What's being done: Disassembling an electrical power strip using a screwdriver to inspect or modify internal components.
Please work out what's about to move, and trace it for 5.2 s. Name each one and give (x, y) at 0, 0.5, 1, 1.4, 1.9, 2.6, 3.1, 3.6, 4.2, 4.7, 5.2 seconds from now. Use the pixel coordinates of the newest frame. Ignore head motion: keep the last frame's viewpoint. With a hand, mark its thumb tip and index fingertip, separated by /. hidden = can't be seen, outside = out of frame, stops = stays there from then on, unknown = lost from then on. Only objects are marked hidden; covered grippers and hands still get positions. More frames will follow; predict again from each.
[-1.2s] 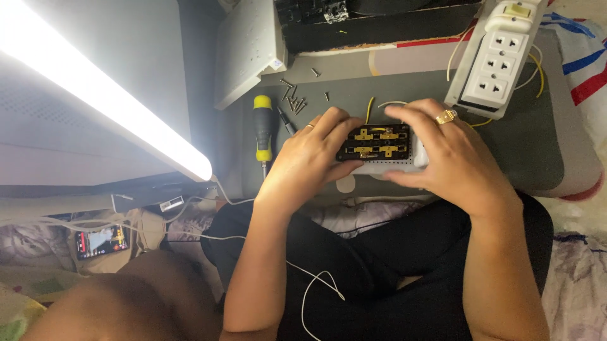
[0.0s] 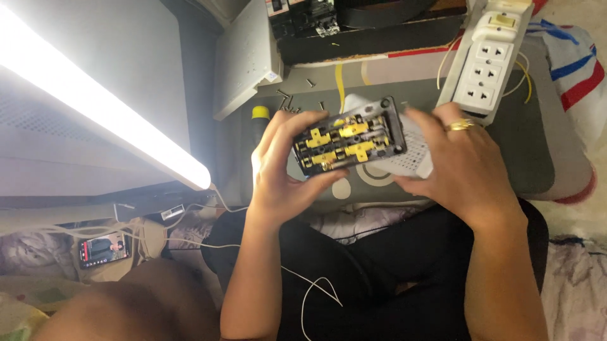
black socket block with brass contacts and wires: (347, 138) (350, 138) (344, 133) (317, 128) (370, 125) (377, 138) (392, 145) (404, 146) (401, 147) (401, 147) (404, 144)
white perforated power strip base with switch: (403, 152) (426, 117) (461, 110) (393, 136) (390, 145) (393, 133) (390, 142) (392, 142) (390, 142) (390, 143) (394, 139)
left hand: (348, 171)/(320, 117) (354, 164)/(323, 119) (345, 170)/(320, 113) (315, 161)/(283, 105) (374, 153)/(337, 114) (387, 161)/(354, 128) (393, 167)/(365, 132) (406, 169)/(366, 140) (405, 167)/(366, 140) (406, 169)/(366, 140) (406, 170)/(370, 133)
right hand: (399, 182)/(411, 109) (442, 135)/(446, 124) (466, 119)/(467, 102) (398, 154)/(403, 116) (405, 144)/(411, 97) (398, 159)/(407, 106) (395, 158)/(411, 110) (404, 151)/(430, 101) stops

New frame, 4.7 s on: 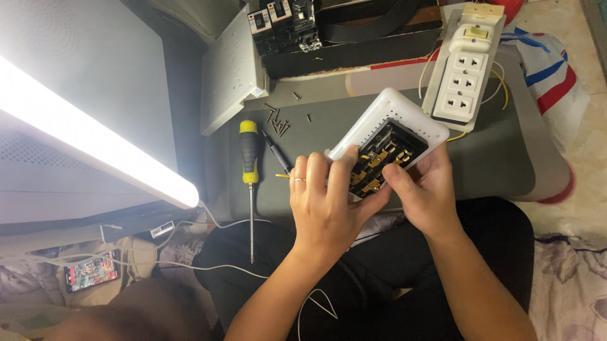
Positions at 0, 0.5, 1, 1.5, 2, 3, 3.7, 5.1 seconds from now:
black socket block with brass contacts and wires: (385, 158) (388, 155) (394, 150) (418, 131) (417, 132) (386, 145) (290, 136) (309, 145)
white perforated power strip base with switch: (375, 153) (378, 150) (387, 146) (404, 134) (405, 136) (382, 143) (374, 145) (387, 136)
left hand: (391, 179)/(350, 153) (391, 180)/(353, 147) (384, 177)/(358, 142) (320, 155)/(327, 144) (305, 154)/(320, 147) (383, 174)/(358, 133) (299, 174)/(299, 124) (306, 182)/(320, 147)
right hand: (392, 159)/(414, 110) (387, 160)/(411, 110) (384, 158)/(416, 106) (437, 130)/(457, 87) (435, 131)/(454, 88) (389, 155)/(412, 116) (402, 138)/(399, 121) (417, 129)/(418, 105)

